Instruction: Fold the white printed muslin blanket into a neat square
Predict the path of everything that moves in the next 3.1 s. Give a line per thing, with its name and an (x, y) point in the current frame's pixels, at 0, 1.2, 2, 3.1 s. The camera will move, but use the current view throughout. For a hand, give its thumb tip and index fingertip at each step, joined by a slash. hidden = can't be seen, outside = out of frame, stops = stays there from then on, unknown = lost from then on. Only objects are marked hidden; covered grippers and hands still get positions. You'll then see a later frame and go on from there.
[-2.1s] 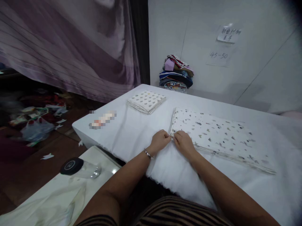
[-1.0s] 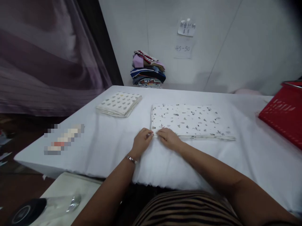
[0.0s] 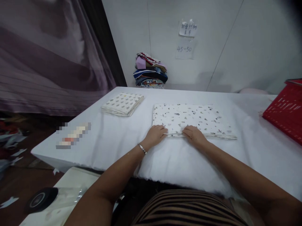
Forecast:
left hand: (167, 135)/(167, 133) (166, 136)/(168, 137) (164, 130)/(167, 130) (158, 134)/(164, 132)

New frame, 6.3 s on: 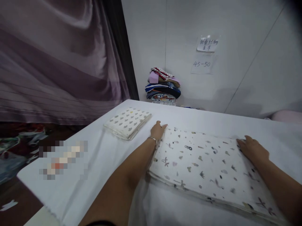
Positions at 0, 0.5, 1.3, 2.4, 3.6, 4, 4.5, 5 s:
white printed muslin blanket: (205, 164) (205, 162) (205, 160) (204, 161) (201, 158) (200, 158) stops
left hand: (166, 125)/(160, 124) (164, 138)/(160, 140) (160, 137)/(158, 140) (160, 141)/(158, 142) (177, 140)/(171, 132) (185, 178)/(183, 163) (186, 190)/(187, 173) (183, 189)/(184, 173)
right hand: (239, 138)/(244, 137) (230, 154)/(228, 146) (230, 154)/(228, 147) (233, 152)/(232, 146) (252, 156)/(251, 151) (298, 212)/(287, 202) (281, 208)/outside (280, 206)/outside

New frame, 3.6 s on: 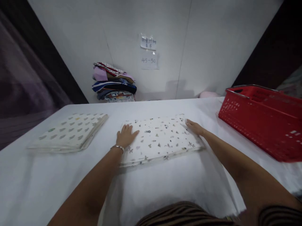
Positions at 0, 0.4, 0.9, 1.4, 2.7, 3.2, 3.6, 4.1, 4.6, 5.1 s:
left hand: (137, 131)/(132, 127) (148, 156)/(145, 147) (150, 165)/(149, 152) (147, 164)/(147, 153) (135, 160)/(136, 150) (138, 151)/(134, 143) (136, 147)/(130, 140) (137, 130)/(131, 125) (145, 126)/(140, 122) unknown
right hand: (186, 123)/(187, 120) (204, 142)/(201, 140) (198, 144)/(205, 147) (199, 144)/(207, 148) (186, 146)/(182, 136) (179, 141)/(178, 133) (183, 135)/(183, 130) (173, 124)/(174, 119) (152, 127)/(152, 121) (164, 123)/(166, 117)

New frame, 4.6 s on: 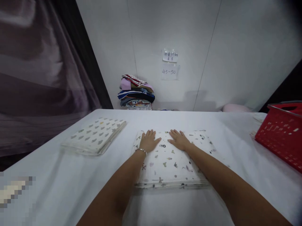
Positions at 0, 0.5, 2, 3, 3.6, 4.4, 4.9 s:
white printed muslin blanket: (174, 157) (172, 157) (177, 157) (182, 169) stops
right hand: (168, 140)/(168, 132) (181, 137)/(183, 130) (222, 167)/(227, 158) (171, 191)/(168, 187) (163, 187)/(162, 188) (163, 187)/(159, 187) (161, 194)/(158, 188)

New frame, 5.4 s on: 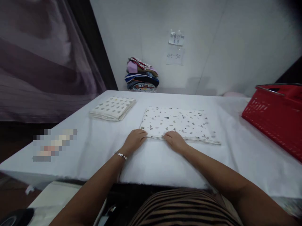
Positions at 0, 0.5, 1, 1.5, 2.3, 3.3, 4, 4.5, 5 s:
left hand: (147, 137)/(148, 135) (157, 138)/(159, 137) (178, 138)/(177, 138) (179, 138)/(179, 137) (179, 137)/(179, 137) (178, 138)/(178, 138) (175, 139)/(176, 138) (174, 138)/(175, 139) (167, 138)/(167, 139)
right hand: (167, 139)/(163, 138) (191, 139)/(187, 136) (205, 138)/(201, 137) (207, 139)/(202, 137) (222, 139)/(217, 136) (220, 141)/(215, 139) (207, 141)/(202, 136) (201, 140)/(197, 138) (185, 138)/(182, 138)

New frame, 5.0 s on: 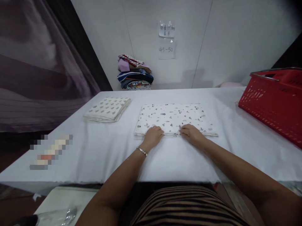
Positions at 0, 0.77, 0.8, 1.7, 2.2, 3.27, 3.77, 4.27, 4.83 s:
white printed muslin blanket: (173, 119) (178, 122) (178, 122) (177, 121) (175, 120) (172, 119) (181, 118) (192, 116) (191, 116)
left hand: (164, 135)/(164, 135) (137, 132)/(138, 133) (135, 130)/(136, 131) (141, 127)/(137, 128) (140, 124)/(138, 126) (143, 118)/(143, 122) (162, 98)/(162, 101) (206, 111)/(203, 112) (207, 121)/(200, 113)
right hand: (181, 133)/(178, 133) (176, 136)/(172, 136) (176, 136)/(172, 136) (157, 126)/(157, 118) (162, 117)/(164, 111) (163, 113)/(165, 108) (170, 104)/(167, 102) (201, 110)/(192, 112) (205, 107)/(192, 113)

